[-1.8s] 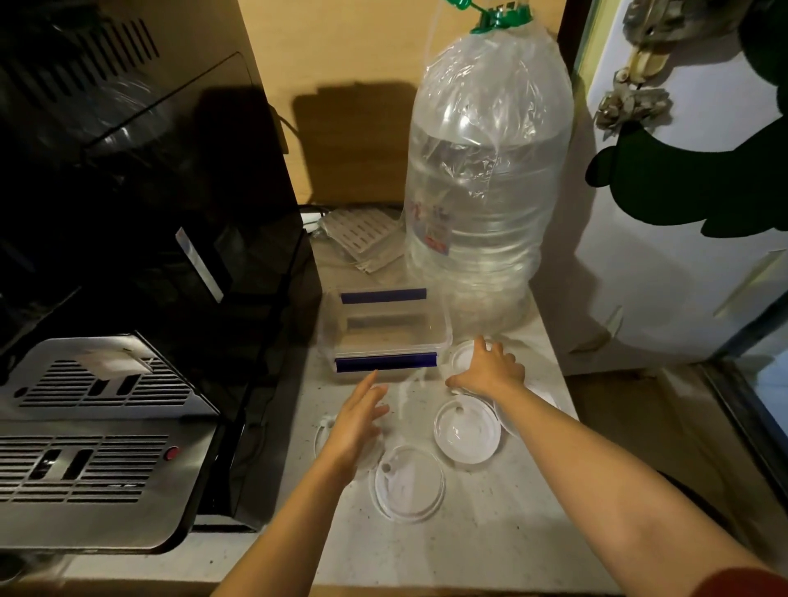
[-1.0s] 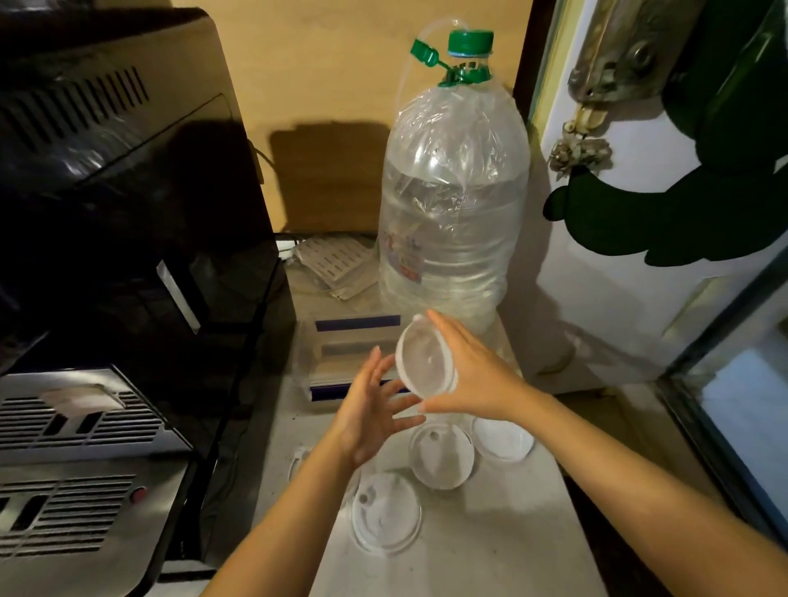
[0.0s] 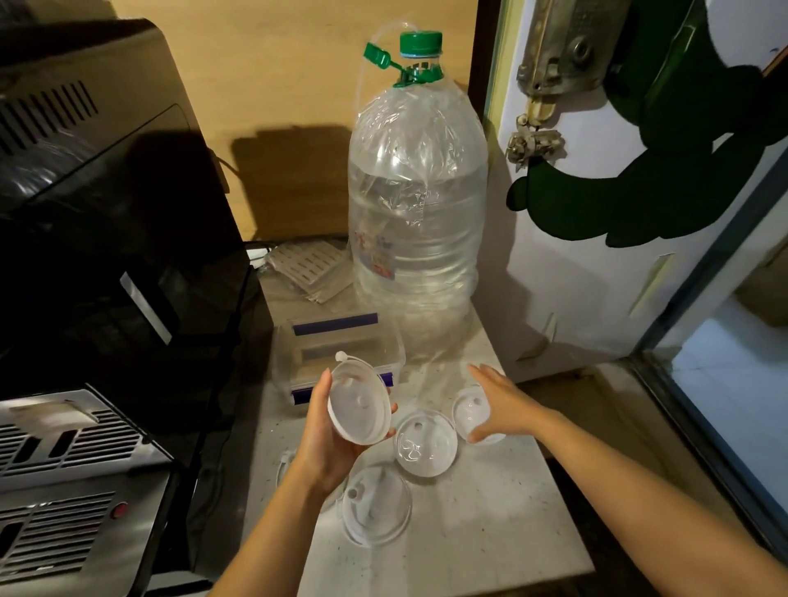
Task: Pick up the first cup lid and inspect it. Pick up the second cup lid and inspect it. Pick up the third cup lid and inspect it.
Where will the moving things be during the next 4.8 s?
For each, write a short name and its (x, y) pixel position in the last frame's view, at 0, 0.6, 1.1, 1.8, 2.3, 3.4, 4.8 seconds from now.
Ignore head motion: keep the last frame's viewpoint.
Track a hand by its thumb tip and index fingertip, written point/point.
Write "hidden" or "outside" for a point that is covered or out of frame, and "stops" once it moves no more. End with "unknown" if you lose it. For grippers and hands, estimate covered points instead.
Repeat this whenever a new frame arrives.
white plastic cup lid: (359, 400) (359, 411) (375, 399) (370, 411) (351, 417) (337, 426) (341, 429)
white plastic cup lid: (479, 414) (478, 409) (432, 359) (380, 405) (358, 413) (344, 421) (347, 423)
white plastic cup lid: (425, 443) (425, 443) (425, 443) (425, 443) (425, 443) (422, 386) (356, 414)
left hand: (331, 369)/(372, 372) (342, 379)/(374, 384) (355, 365)/(399, 373) (374, 378)/(410, 369) (349, 399)/(375, 373) (334, 393)/(349, 383) (354, 415)/(382, 388)
right hand: (464, 439)/(468, 359) (467, 439)/(478, 370) (427, 402)/(427, 300) (376, 458)/(354, 342) (401, 433)/(400, 331) (414, 427)/(419, 342) (354, 463)/(336, 352)

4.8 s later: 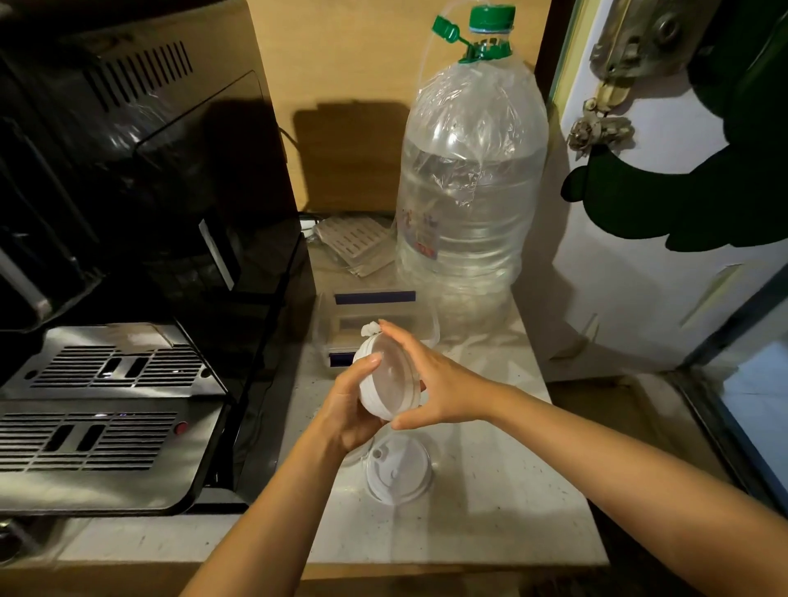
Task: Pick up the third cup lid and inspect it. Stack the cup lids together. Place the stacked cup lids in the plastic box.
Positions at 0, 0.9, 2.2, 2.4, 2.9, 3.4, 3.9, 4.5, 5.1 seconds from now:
white plastic cup lid: (380, 379) (332, 425) (342, 373) (351, 370) hidden hidden hidden hidden hidden
white plastic cup lid: (385, 377) (337, 423) (346, 370) (355, 368) hidden hidden hidden hidden hidden
white plastic cup lid: (392, 375) (341, 424) (347, 369) (355, 366) hidden hidden hidden hidden hidden
white plastic cup lid: (398, 466) (388, 473) (415, 342) (402, 335) (383, 338) (369, 345) (374, 353) (318, 372) (290, 384)
white plastic cup lid: (348, 443) (348, 443) (348, 443) (348, 443) (348, 443) (348, 443) (348, 443) (348, 443) (321, 435)
left hand: (393, 370)/(419, 354) (342, 415)/(355, 390) (344, 358)/(362, 338) (358, 351)/(383, 333) (347, 335)/(388, 319) (346, 342)/(388, 315) (365, 355)/(393, 318) (308, 377)/(340, 341) (281, 388)/(308, 350)
right hand: (385, 420)/(377, 317) (382, 513)/(382, 426) (427, 317)/(398, 312) (428, 293)/(378, 296) (406, 298)/(373, 302) (386, 310)/(367, 301) (374, 328)/(370, 292) (365, 412)/(364, 358) (339, 452)/(326, 382)

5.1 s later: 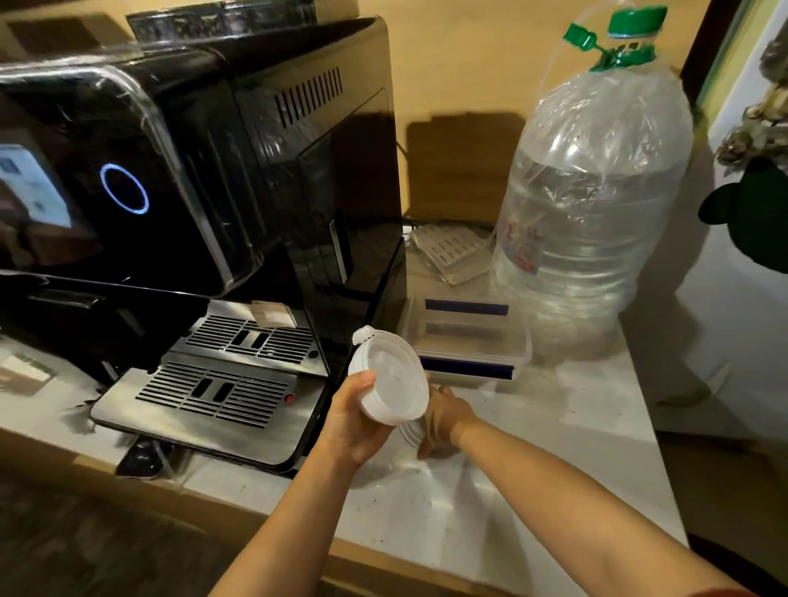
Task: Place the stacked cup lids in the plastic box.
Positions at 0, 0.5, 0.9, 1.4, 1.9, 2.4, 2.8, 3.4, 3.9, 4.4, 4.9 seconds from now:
white plastic cup lid: (392, 377) (403, 367) (423, 354) (449, 362) (443, 356) hidden hidden hidden hidden hidden hidden
white plastic cup lid: (416, 430) (435, 403) (501, 344) (483, 314) (471, 306) (457, 308) (452, 310) (467, 322) (481, 299) (483, 260) (478, 291)
left hand: (383, 379)/(404, 348) (395, 369)/(422, 344) (420, 347)/(430, 328) (457, 348)/(473, 328) (444, 342)/(470, 325) (430, 323)/(466, 310) (434, 332)/(468, 310) (451, 336)/(484, 315) (463, 295)/(504, 298) (473, 303)/(472, 272) (450, 326)/(451, 305)
right hand: (416, 453)/(410, 382) (431, 430)/(431, 376) (489, 356)/(490, 321) (512, 292)/(468, 294) (478, 306)/(467, 295) (464, 310)/(460, 296) (453, 318)/(449, 296) (459, 337)/(452, 326) (470, 323)/(465, 314) (470, 291)/(480, 274) (489, 335)/(482, 304)

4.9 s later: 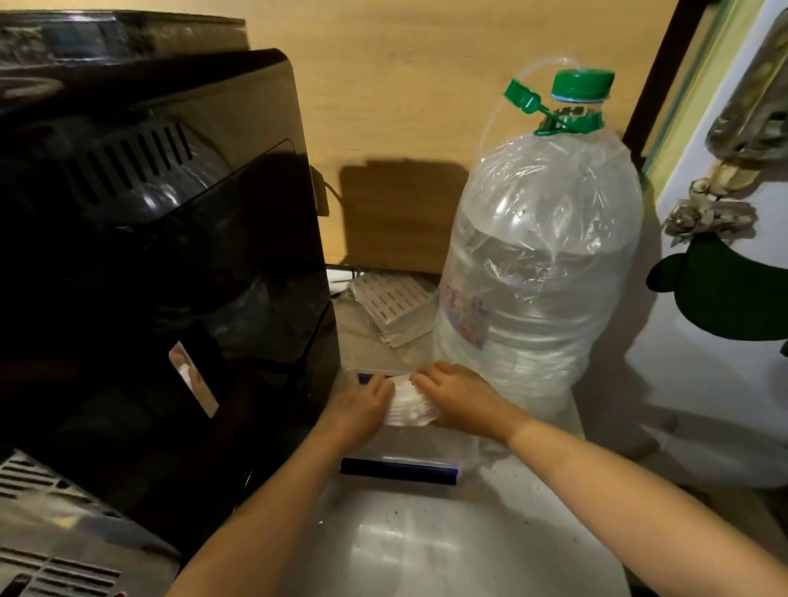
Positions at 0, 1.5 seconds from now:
white plastic cup lid: (408, 401) (408, 422)
left hand: (382, 420)/(384, 392) (378, 435)/(387, 400)
right hand: (430, 429)/(421, 390) (435, 412)/(419, 397)

